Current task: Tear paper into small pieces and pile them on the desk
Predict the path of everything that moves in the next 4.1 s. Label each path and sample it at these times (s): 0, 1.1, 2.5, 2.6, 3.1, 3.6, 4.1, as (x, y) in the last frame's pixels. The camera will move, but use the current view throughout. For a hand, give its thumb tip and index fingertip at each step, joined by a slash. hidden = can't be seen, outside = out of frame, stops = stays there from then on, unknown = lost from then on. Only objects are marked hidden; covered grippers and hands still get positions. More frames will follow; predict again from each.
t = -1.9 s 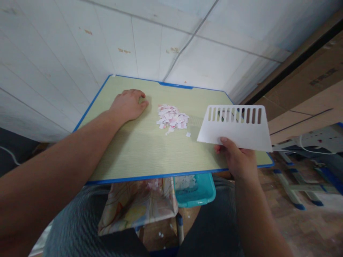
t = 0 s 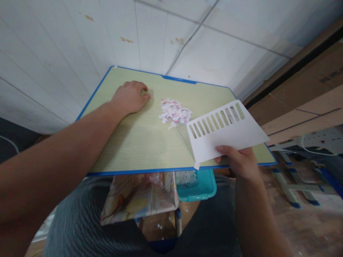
white slotted plastic scraper: (225, 132) (232, 112) (191, 103) (188, 109) (183, 121) (201, 89) (202, 93)
narrow paper scrap: hidden hidden (170, 141) (173, 149) (187, 162) hidden hidden
left hand: (149, 95)/(147, 91) (148, 96)/(148, 92) (146, 88)/(149, 87) (147, 88)/(149, 88) (151, 90)/(154, 88) (148, 88)/(148, 87) (147, 88)/(148, 88)
right hand: (214, 146)/(220, 154) (216, 122)/(219, 131) (179, 126)/(189, 133) (181, 133)/(192, 137) (186, 143)/(193, 142) (188, 111)/(197, 118) (185, 114)/(196, 120)

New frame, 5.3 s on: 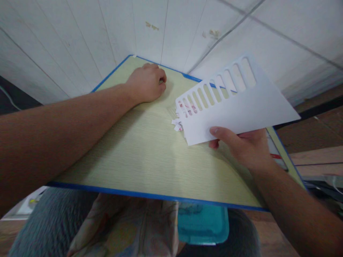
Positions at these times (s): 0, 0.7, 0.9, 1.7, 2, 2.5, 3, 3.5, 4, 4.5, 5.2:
white slotted plastic scraper: (235, 103) (231, 107) (236, 105) (235, 105) (224, 112) (219, 116) (211, 121) (213, 121) (201, 134) (197, 138) (203, 137)
right hand: (202, 129)/(217, 139) (200, 131)/(214, 137) (205, 129)/(218, 138) (205, 129)/(220, 137) (197, 134)/(211, 144) (193, 141)/(206, 153) (187, 149)/(201, 163) (184, 153)/(198, 170) (184, 164)/(196, 182) (185, 173)/(196, 192) (184, 171)/(195, 191)

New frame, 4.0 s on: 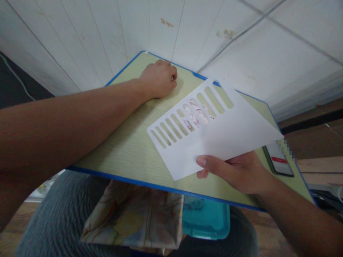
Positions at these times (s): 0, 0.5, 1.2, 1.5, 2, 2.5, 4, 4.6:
white slotted plastic scraper: (211, 131) (207, 135) (213, 133) (210, 136) (230, 138) (268, 96) (214, 128) (206, 141)
small white paper scrap: hidden hidden hidden hidden hidden (195, 132) (197, 176) (206, 194)
right hand: (192, 158)/(203, 176) (193, 167)/(204, 186) (193, 165)/(203, 185) (190, 167)/(203, 185) (193, 182)/(195, 194) (230, 117)/(231, 132) (209, 153)/(211, 151) (213, 168)/(211, 163)

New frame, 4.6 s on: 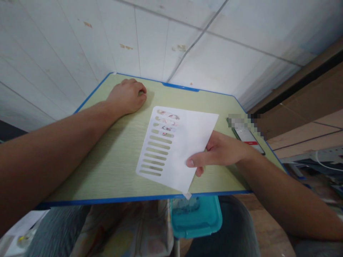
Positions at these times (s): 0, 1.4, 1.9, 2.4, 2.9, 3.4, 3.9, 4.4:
white slotted plastic scraper: (177, 146) (199, 110) (190, 119) (182, 134) (181, 140) (177, 147) (206, 97) (189, 97)
small white paper scrap: hidden (171, 145) (172, 162) (184, 184) (186, 195) hidden hidden hidden
right hand: (184, 169)/(186, 165) (180, 133)/(192, 143) (180, 142)/(190, 147) (184, 157)/(187, 154) (185, 164)/(188, 160) (184, 171)/(187, 166) (188, 114)/(195, 125) (176, 118)/(183, 131)

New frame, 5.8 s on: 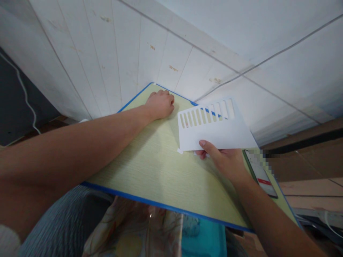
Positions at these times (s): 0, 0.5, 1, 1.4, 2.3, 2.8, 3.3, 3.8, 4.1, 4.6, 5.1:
white slotted plastic scraper: (214, 128) (211, 134) (206, 144) (203, 153) (202, 148) (232, 128) (238, 142) (214, 131) (214, 125) (204, 119) (218, 123)
small white paper scrap: (181, 151) (179, 165) (186, 185) (196, 201) hidden hidden hidden hidden hidden hidden hidden
left hand: (171, 105)/(172, 105) (171, 105)/(173, 104) (172, 106)/(173, 104) (173, 105)/(172, 104) (170, 104)/(170, 105) (169, 102)/(167, 103) (165, 108)/(166, 105) (181, 128)/(181, 127) (181, 130)/(186, 129) (168, 122)/(172, 123) (173, 124)/(177, 124)
right hand: (198, 139)/(201, 151) (193, 150)/(203, 165) (197, 165)/(204, 169) (204, 176)/(204, 173) (208, 164)/(206, 164) (226, 129)/(226, 131) (229, 144)/(227, 145) (209, 132)/(208, 137) (212, 127)/(208, 136) (203, 124)/(196, 128) (213, 126)/(206, 130)

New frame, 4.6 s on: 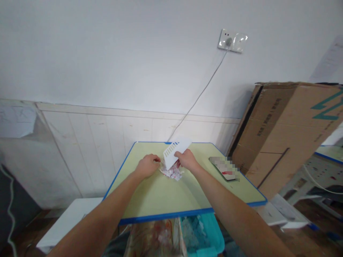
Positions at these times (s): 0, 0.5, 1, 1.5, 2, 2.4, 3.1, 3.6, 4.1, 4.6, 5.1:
white slotted plastic scraper: (176, 152) (185, 150) (176, 154) (201, 153) (208, 161) (203, 151) (212, 163) (200, 167) (198, 173) (200, 178) (195, 178)
left hand: (156, 164)/(160, 163) (160, 164)/(163, 163) (150, 160)/(152, 160) (151, 160)/(152, 161) (150, 160)/(151, 160) (151, 160)/(151, 161) (159, 154)/(160, 154) (160, 155)/(162, 154) (161, 154)/(162, 154) (162, 154)/(164, 154) (163, 154)/(160, 150)
right hand: (177, 156)/(174, 159) (183, 153)/(181, 158) (174, 157)/(174, 158) (195, 156)/(195, 161) (199, 162)/(199, 165) (196, 157)/(196, 162) (200, 166)/(203, 179) (190, 174)/(191, 187) (188, 182)/(193, 199) (188, 190)/(191, 205) (186, 192)/(193, 208)

